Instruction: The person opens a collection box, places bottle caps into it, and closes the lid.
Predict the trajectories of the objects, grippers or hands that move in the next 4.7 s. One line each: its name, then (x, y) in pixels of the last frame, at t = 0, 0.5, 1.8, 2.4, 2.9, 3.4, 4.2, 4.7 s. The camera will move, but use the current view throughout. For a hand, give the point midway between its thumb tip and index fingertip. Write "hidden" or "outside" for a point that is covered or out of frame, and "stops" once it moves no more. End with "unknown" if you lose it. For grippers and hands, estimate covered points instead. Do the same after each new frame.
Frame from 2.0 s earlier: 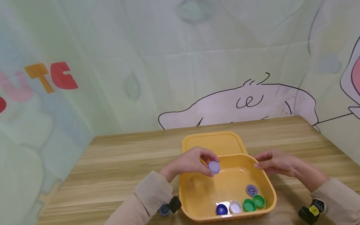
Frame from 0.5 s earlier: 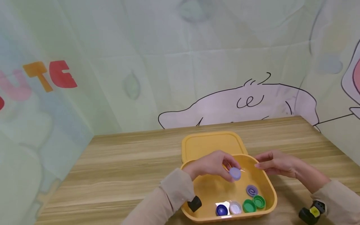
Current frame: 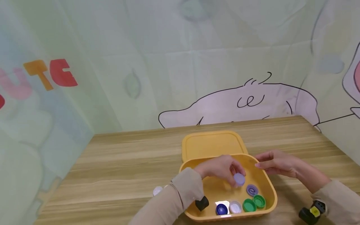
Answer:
plain lavender bottle cap: (239, 179) (241, 188) (243, 192) stops
left hand: (233, 181) (234, 189) (240, 183) (241, 177) (234, 176) (220, 174) (198, 172) (185, 176)

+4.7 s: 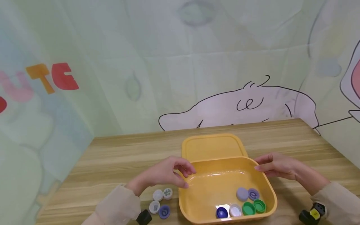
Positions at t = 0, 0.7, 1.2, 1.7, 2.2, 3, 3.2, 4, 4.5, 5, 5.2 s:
white bottle cap with printed text: (168, 193) (168, 193) (168, 193) (168, 193) (167, 192) (167, 188) (167, 187) (168, 179) (173, 175) (182, 173) (187, 170)
left hand: (185, 178) (172, 181) (164, 185) (163, 187) (165, 193) (164, 190) (164, 188) (165, 181) (170, 177) (179, 174) (184, 172)

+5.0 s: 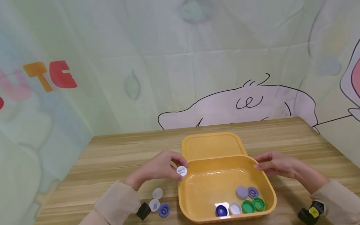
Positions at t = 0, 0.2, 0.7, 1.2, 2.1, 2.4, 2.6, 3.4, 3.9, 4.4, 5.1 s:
white bottle cap with printed text: (182, 171) (186, 169) (195, 166) (202, 166) (214, 165) (219, 167) (220, 169) (226, 179) (225, 188) (229, 194) (230, 194)
left hand: (179, 173) (183, 171) (192, 168) (199, 169) (210, 168) (215, 169) (216, 171) (222, 180) (220, 190) (223, 194) (226, 193)

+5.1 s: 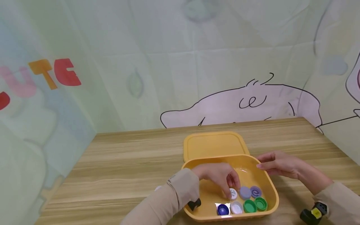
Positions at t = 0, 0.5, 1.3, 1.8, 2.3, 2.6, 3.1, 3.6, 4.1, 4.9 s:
left hand: (228, 192) (230, 190) (216, 189) (207, 186) (193, 181) (179, 181) (164, 180) (154, 183) (153, 188) (155, 190)

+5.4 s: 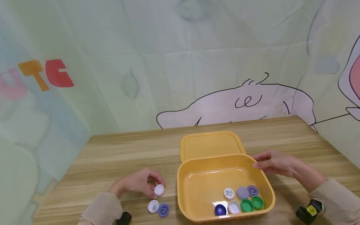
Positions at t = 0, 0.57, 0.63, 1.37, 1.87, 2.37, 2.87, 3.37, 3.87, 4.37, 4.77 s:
plain white bottle cap: (159, 190) (161, 184) (161, 184) (163, 181) (165, 177) (169, 174) (176, 171) (186, 169) (193, 169) (201, 169) (207, 169)
left hand: (154, 190) (156, 185) (156, 184) (158, 182) (161, 179) (164, 176) (171, 173) (180, 171) (188, 172) (195, 171) (201, 172)

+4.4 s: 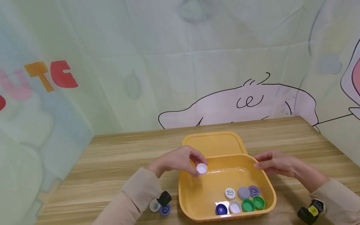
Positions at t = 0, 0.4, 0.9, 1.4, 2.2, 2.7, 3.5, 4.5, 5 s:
plain white bottle cap: (201, 168) (207, 169) (211, 167) (218, 174) (217, 188) (217, 193) stops
left hand: (196, 170) (201, 171) (205, 170) (212, 176) (209, 189) (210, 192) (211, 189) (198, 188) (185, 184)

